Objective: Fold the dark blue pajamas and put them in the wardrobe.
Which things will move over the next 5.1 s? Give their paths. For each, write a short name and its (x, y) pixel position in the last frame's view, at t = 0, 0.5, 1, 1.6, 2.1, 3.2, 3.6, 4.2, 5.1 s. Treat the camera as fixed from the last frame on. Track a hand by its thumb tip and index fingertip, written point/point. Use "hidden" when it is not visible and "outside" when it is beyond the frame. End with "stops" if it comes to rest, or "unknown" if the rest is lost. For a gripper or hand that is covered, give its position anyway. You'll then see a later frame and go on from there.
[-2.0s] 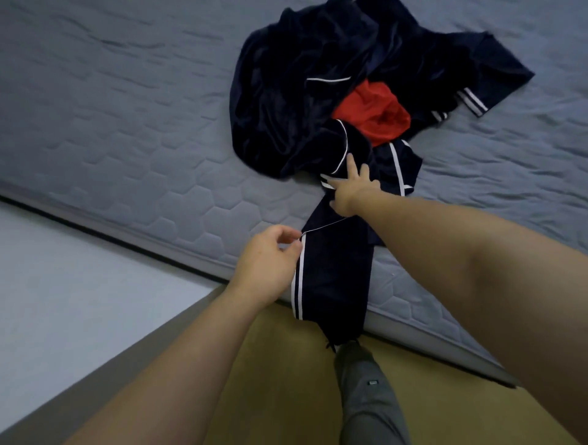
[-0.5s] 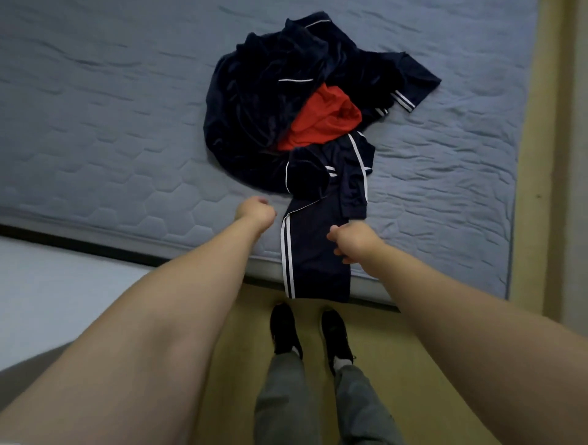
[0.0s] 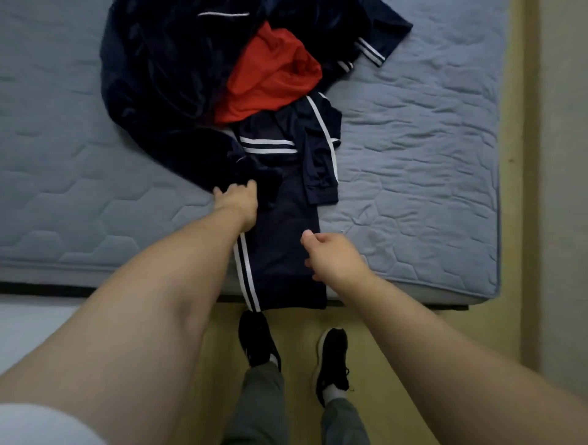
dark blue velvet pajama top: (175, 73) (184, 6) outside hidden outside hidden hidden hidden hidden
left hand: (241, 213)/(247, 191) (115, 118)/(113, 72) unknown
right hand: (305, 229)/(309, 250) (343, 217)/(310, 254) unknown

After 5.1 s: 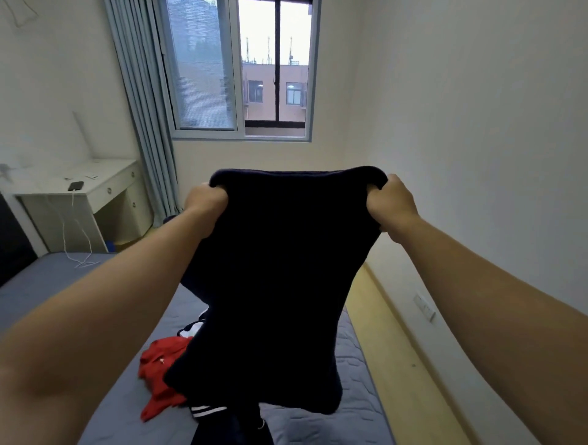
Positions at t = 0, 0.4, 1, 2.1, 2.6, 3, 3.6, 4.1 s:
dark blue velvet pajama top: (276, 284) (289, 274) (303, 349) (293, 204) (292, 307) (294, 357) (307, 404) (305, 403)
left hand: (221, 188)/(226, 195) (226, 178)/(244, 207) (252, 328)/(261, 328) (233, 184)/(233, 182) (250, 343)/(248, 338) (257, 433)/(258, 414) outside outside
right hand: (371, 182)/(373, 185) (350, 192)/(351, 194) (365, 335)/(369, 315) (354, 180)/(353, 172) (343, 325)/(338, 322) (341, 399)/(339, 402) outside (358, 436)/(361, 440)

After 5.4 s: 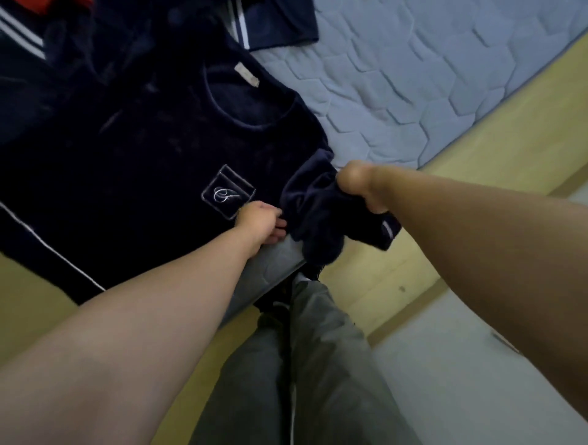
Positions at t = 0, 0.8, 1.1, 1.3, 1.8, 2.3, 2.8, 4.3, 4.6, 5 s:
dark blue velvet pajama top: (156, 161) (138, 188) (139, 194) (144, 198) (146, 199) (148, 198) (157, 190) (150, 160) (163, 170) (159, 168)
left hand: (278, 210)/(281, 213) (219, 232)/(228, 233) (107, 206)/(90, 194) (97, 205)/(76, 207) (111, 214)/(109, 208) (85, 186)/(92, 200) (35, 177)/outside (88, 32)/(86, 26) (114, 72)/(103, 68) (79, 82)/(93, 80)
right hand: (336, 177)/(330, 185) (248, 208)/(246, 210) (216, 210)/(224, 206) (218, 206)/(226, 187) (215, 214)/(213, 192) (209, 203)/(209, 181) (159, 86)/(121, 53) (101, 85)/(130, 77) (158, 82)/(172, 54) (160, 99)/(154, 57)

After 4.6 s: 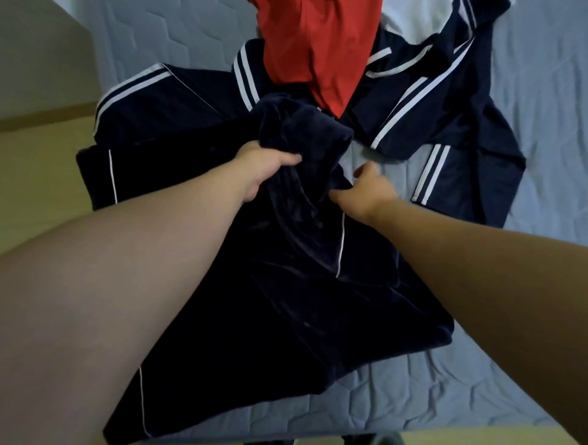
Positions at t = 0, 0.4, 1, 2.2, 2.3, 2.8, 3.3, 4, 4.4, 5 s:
dark blue velvet pajama top: (276, 261) (276, 261) (271, 264) (259, 254) (256, 256) (255, 258) (255, 256) (257, 257) (255, 257) (286, 246)
left hand: (302, 164)/(292, 151) (273, 164)/(283, 166) (232, 188)/(224, 176) (277, 268)/(280, 255) (268, 276)/(271, 271) (200, 279)/(191, 281) (180, 278)/(184, 281) (184, 317)/(182, 313) (225, 251)/(215, 249) (270, 89)/(261, 101)
right hand: (331, 192)/(355, 172) (320, 203)/(335, 162) (361, 200)/(363, 249) (349, 179)/(337, 173) (350, 177)/(338, 174) (332, 200)/(325, 198) (340, 198)/(325, 191) (316, 220)/(311, 212) (313, 177)/(317, 186) (355, 102)/(353, 109)

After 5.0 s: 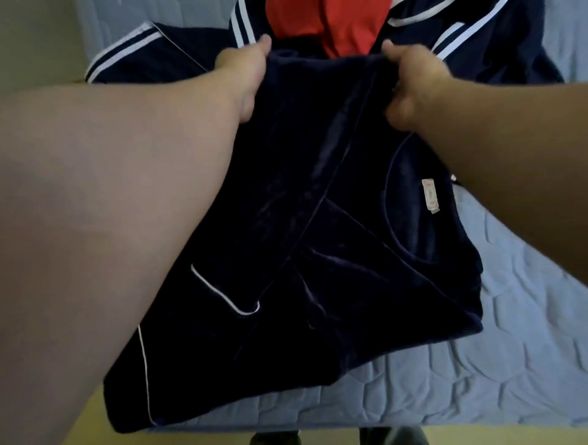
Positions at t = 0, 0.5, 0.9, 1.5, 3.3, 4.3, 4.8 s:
dark blue velvet pajama top: (294, 229) (282, 224) (265, 232) (261, 233) (314, 264) (161, 297) (178, 273)
left hand: (271, 43)/(263, 60) (252, 111)/(230, 104) (220, 277)/(218, 278) (410, 314)/(413, 297) outside (132, 393)/(127, 371) (140, 366)/(129, 362)
right hand: (374, 56)/(371, 66) (366, 78)/(382, 78) (324, 158)/(326, 154) (407, 160)/(419, 153) (563, 155)/(549, 147) (98, 204)/(121, 204) (204, 252)/(207, 221)

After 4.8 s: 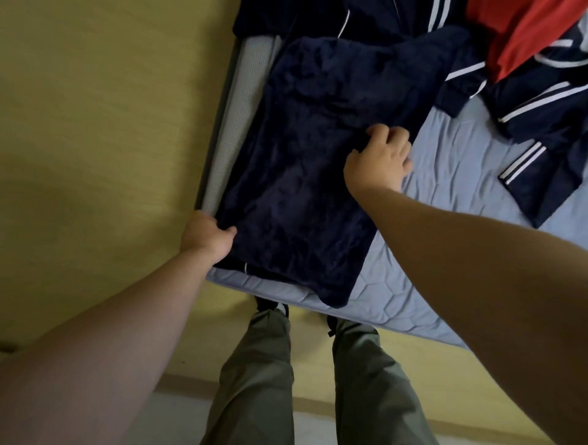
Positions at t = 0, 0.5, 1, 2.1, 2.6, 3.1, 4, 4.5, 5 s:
dark blue velvet pajama top: (317, 161) (327, 158) (324, 164) (323, 175) (322, 244) (326, 207) (331, 189) (328, 190) (331, 221)
left hand: (234, 225)/(213, 220) (257, 193)/(266, 159) (236, 166)/(280, 160) (236, 194)/(276, 183) (240, 273)/(257, 256) (269, 193)/(268, 186) (279, 137)/(261, 149) (289, 146)/(264, 152) (216, 150)/(223, 159)
right hand: (359, 153)/(371, 130) (356, 197)/(387, 169) (369, 232)/(354, 204) (358, 260)/(338, 214) (366, 336)/(345, 301) (379, 216)/(375, 221) (406, 192)/(402, 194) (395, 185)/(379, 199) (470, 204)/(450, 206)

